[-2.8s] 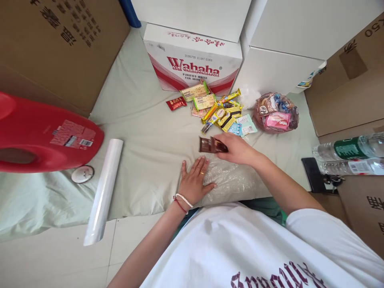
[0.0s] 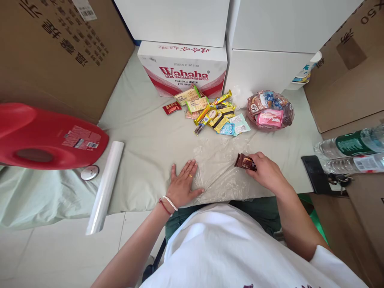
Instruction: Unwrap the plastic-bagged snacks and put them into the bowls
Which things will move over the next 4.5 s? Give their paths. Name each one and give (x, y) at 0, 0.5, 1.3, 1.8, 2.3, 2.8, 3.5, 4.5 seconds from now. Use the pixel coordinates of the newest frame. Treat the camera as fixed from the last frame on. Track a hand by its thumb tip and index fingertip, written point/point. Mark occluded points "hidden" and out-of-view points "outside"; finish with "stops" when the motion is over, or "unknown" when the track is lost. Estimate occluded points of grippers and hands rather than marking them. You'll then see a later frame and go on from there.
dark brown snack packet: (245, 162) (220, 167) (221, 169) (225, 169) (225, 169) (225, 169) (219, 168) (219, 162)
clear plastic wrap sheet: (223, 170) (223, 170) (223, 170) (223, 172) (222, 163) (222, 161) (221, 167) (219, 162)
left hand: (202, 187)/(198, 165) (196, 178)/(199, 164) (192, 180)/(200, 169) (189, 192)/(202, 173) (199, 167)/(200, 167) (199, 167)/(192, 153) (197, 160)/(196, 161) (225, 175)/(228, 171)
right hand: (248, 170)/(247, 161) (225, 174)/(224, 165) (224, 176)/(218, 162) (241, 191)/(234, 190) (240, 157)/(236, 153) (213, 141)/(212, 145) (229, 178)/(218, 169) (228, 163)/(222, 163)

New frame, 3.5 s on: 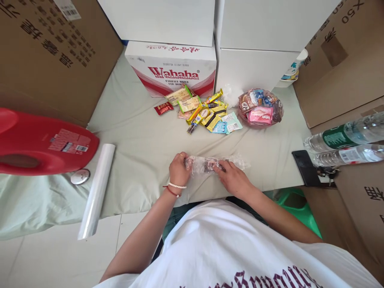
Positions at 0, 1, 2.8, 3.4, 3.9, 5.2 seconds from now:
dark brown snack packet: (212, 166) (213, 161) (273, 104) (263, 97) stops
clear plastic wrap sheet: (215, 165) (213, 160) (273, 104) (263, 97) stops
clear plastic wrap sheet: (231, 95) (231, 95) (231, 95) (227, 89) (231, 122) (213, 168)
left hand: (190, 159)/(190, 161) (219, 173)/(222, 168) (166, 189)/(169, 185) (167, 192)/(169, 185) (185, 178)/(189, 177) (197, 167)/(193, 163)
right hand: (223, 176)/(212, 167) (221, 161)/(215, 161) (261, 97)/(261, 97) (225, 99)/(227, 99) (242, 131)/(247, 134) (234, 176)/(233, 173)

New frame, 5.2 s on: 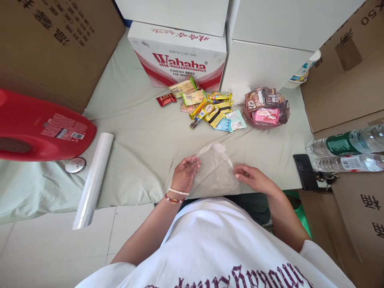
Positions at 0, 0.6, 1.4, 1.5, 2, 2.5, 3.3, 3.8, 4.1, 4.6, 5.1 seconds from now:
green and cream snack packets: (189, 93) (189, 93) (189, 93) (189, 93) (189, 93) (189, 93) (189, 93) (179, 90) (176, 96) (171, 92) (222, 151)
clear plastic wrap sheet: (214, 166) (204, 174) (203, 165) (209, 165) (214, 168) (213, 163) (209, 167) stops
left hand: (198, 164)/(194, 159) (200, 164)/(195, 160) (174, 157)/(176, 153) (196, 162)/(200, 158) (198, 160)/(197, 147) (185, 153)/(179, 143) (189, 158)/(189, 143) stops
right hand: (235, 175)/(233, 173) (215, 163)/(207, 159) (227, 156)/(225, 161) (226, 156)/(224, 161) (228, 157)/(235, 144) (238, 136)/(238, 133) (206, 101)/(206, 105) (184, 96)/(189, 97) (179, 92)/(180, 93) (182, 97)/(176, 92) (220, 152)/(224, 154)

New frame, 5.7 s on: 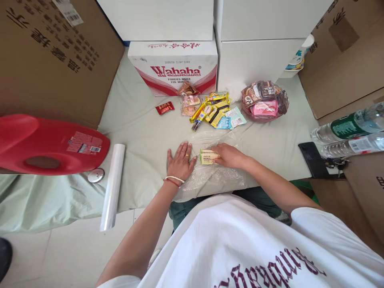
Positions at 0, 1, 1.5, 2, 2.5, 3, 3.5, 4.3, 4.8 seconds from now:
clear plastic wrap sheet: (215, 166) (215, 166) (215, 166) (215, 166) (212, 165) (213, 167) (215, 164) (213, 152) (212, 154)
left hand: (195, 157)/(192, 144) (193, 158)/(193, 144) (187, 160)/(183, 150) (197, 145)/(194, 138) (178, 130)/(176, 126) (195, 165)/(196, 153) (195, 197)/(198, 181) (164, 160)/(167, 156) (210, 167)/(216, 159)
right hand: (214, 161)/(211, 154) (206, 167)/(205, 154) (218, 164)/(215, 154) (211, 169)/(205, 156) (212, 169)/(207, 157) (212, 168)/(209, 157) (231, 192)/(227, 179) (231, 143)/(227, 138) (213, 145)/(210, 145)

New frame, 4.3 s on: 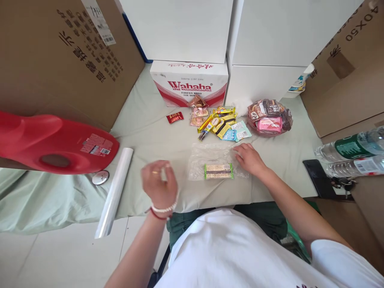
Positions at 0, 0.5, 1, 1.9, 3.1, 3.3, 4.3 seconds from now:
green and cream snack packets: (218, 170) (218, 169) (212, 170) (212, 172) (217, 169) (209, 167) (212, 173)
clear plastic wrap sheet: (217, 162) (217, 163) (215, 170) (216, 171) (221, 169) (210, 167) (213, 174)
left hand: (172, 166)/(174, 163) (214, 177)/(220, 169) unknown
right hand: (236, 155)/(232, 149) (218, 155)/(215, 155) (219, 177)/(208, 175) (215, 184)/(207, 177) (231, 163)/(233, 166) (216, 164)/(216, 166) (219, 163)/(217, 168)

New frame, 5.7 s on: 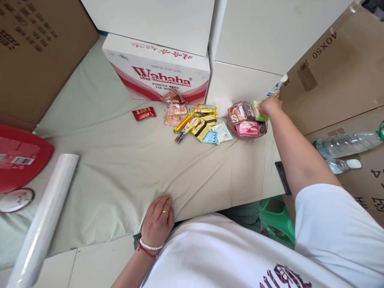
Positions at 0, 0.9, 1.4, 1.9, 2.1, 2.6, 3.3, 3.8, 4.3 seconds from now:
clear plastic wrap sheet: (223, 106) (232, 96) (214, 177) (211, 177) (211, 178) (218, 181) (220, 180) (213, 170) (208, 172)
left hand: (169, 207)/(175, 198) (163, 205)/(167, 200) (210, 177)/(204, 176) (203, 174)/(195, 176) (200, 175)/(195, 175) (207, 179)/(203, 180) (210, 171)/(212, 178) (178, 166)/(178, 172) (177, 169)/(177, 171)
right hand: (268, 89)/(263, 101) (229, 103)/(232, 103) (215, 176)/(215, 175) (223, 174)/(219, 167) (221, 172)/(222, 170) (223, 171)/(226, 169) (218, 175)/(221, 172) (234, 169)/(236, 167) (228, 161)/(226, 157)

